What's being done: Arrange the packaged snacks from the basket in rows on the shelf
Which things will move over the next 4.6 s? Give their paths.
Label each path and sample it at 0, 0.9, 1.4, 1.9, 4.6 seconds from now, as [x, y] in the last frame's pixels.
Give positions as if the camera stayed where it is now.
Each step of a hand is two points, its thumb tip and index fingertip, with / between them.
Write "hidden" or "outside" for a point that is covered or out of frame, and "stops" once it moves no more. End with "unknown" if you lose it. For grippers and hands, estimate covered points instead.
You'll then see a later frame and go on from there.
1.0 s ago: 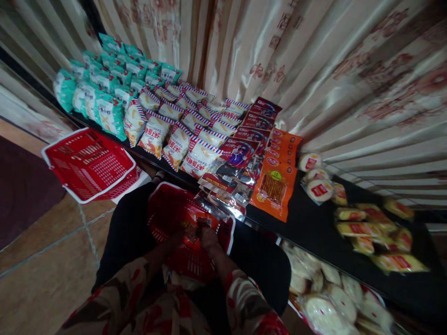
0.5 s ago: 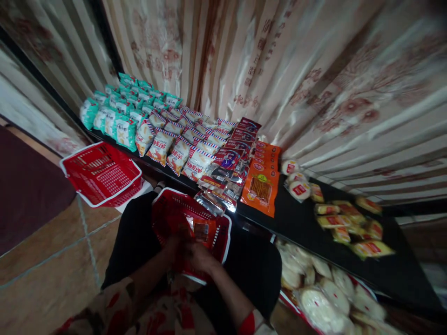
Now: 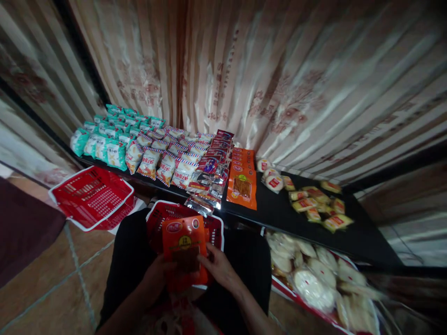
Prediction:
orange snack stick packet: [185, 251] [258, 219] [247, 199] [245, 197] [245, 192]
left hand: [180, 264]/[187, 254] [246, 235]/[247, 220] [237, 210]/[238, 200] [241, 209]/[238, 197] [180, 226]/[184, 236]
right hand: [197, 255]/[194, 247] [268, 215]/[264, 213] [259, 197]/[259, 192] [254, 196]/[256, 191] [190, 245]/[187, 244]

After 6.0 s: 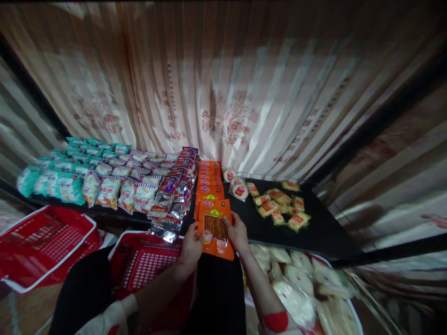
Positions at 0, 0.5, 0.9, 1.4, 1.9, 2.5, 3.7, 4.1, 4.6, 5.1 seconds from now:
orange snack stick packet: [216, 229] [212, 221] [212, 221] [214, 222] [212, 222] [213, 223] [209, 220] stops
left hand: [204, 235]/[201, 223] [203, 228]/[199, 214] [211, 243]/[213, 226] [216, 211]/[216, 201] [222, 217]/[215, 201] [223, 216]/[215, 201] [217, 213]/[211, 200] [215, 211]/[210, 200] stops
right hand: [225, 216]/[226, 211] [223, 210]/[222, 205] [222, 210]/[221, 204] [222, 210]/[222, 204] [204, 192]/[203, 185] [208, 183]/[207, 177] [222, 200]/[220, 193] [220, 199]/[219, 191] [220, 199]/[219, 192] [215, 195]/[216, 187]

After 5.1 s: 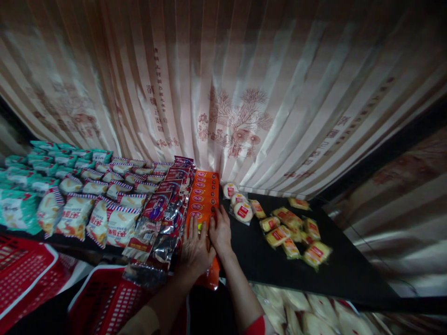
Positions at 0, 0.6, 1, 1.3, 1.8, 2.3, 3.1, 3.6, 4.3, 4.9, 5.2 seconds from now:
left hand: [210, 245]/[206, 223] [212, 243]/[206, 224] [210, 244]/[206, 224] [210, 244]/[208, 224] [209, 240]/[205, 221] [209, 237]/[206, 221] [211, 239]/[207, 223] [209, 241]/[206, 221] [211, 242]/[205, 227] [210, 266]/[212, 242] [204, 327]/[216, 291]
right hand: [213, 217]/[214, 207] [202, 205]/[203, 196] [201, 204]/[204, 195] [201, 203]/[204, 195] [200, 196]/[203, 187] [198, 188]/[200, 181] [204, 185]/[208, 179] [210, 185]/[212, 179] [219, 236]/[217, 225] stops

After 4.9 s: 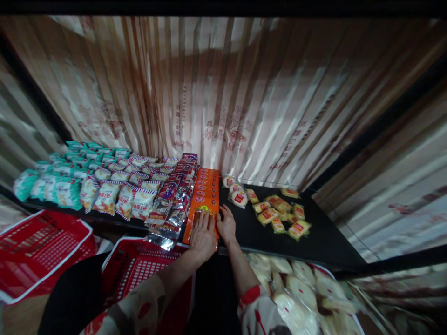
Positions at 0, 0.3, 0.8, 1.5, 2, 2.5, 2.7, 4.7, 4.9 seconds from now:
left hand: [212, 233]/[213, 217] [207, 268]/[216, 246] [201, 296]/[207, 280] [198, 293]/[207, 279] [192, 294]/[201, 282] outside/[220, 327] outside outside outside
right hand: [219, 214]/[219, 207] [219, 214]/[217, 207] [218, 213]/[218, 206] [215, 214]/[216, 207] [216, 214]/[216, 207] [240, 230]/[233, 223] [261, 263]/[252, 251] unknown

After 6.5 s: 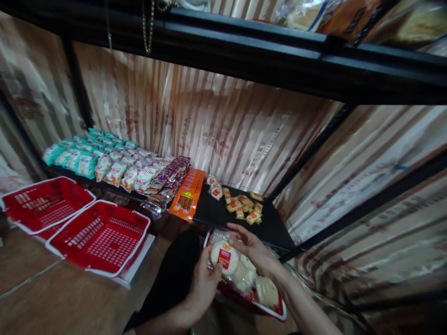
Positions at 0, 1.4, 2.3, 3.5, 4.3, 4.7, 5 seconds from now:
round white cake packet with red label: [224, 257] [213, 180] [212, 183] [211, 178] stops
round white cake packet with red label: [216, 193] [216, 193] [225, 201] [224, 201] [225, 200] [226, 203] [222, 196]
round white cake packet with red label: [214, 186] hidden [226, 186] stops
round white cake packet with red label: [212, 181] hidden [223, 183] stops
left hand: [222, 263]/[217, 247] [211, 184]/[207, 183] [209, 186]/[207, 184] [213, 188]/[213, 184] [220, 196]/[223, 194] [223, 201]/[223, 195] [219, 195]/[220, 190]
right hand: [229, 240]/[226, 227] [215, 182]/[215, 179] [221, 187]/[220, 186] [215, 180]/[216, 177] [230, 192]/[228, 191] [230, 197]/[227, 194] [227, 192]/[226, 189]

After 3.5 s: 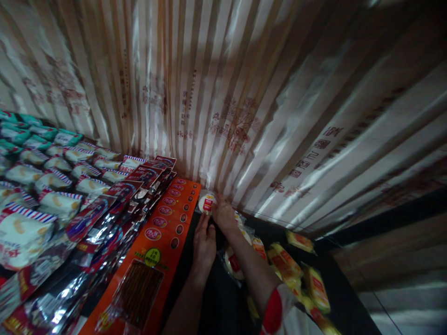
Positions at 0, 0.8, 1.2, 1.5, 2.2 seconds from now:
round white cake packet with red label: [233, 263] [236, 262] [236, 264] [229, 249] [211, 210]
left hand: [210, 226]/[211, 215] [225, 254]/[231, 246] [230, 266]/[231, 246] [222, 249]/[224, 236] [209, 231]/[209, 215]
right hand: [216, 203]/[217, 196] [246, 241]/[241, 234] [246, 253]/[239, 241] [240, 242]/[237, 230] [217, 215]/[219, 210]

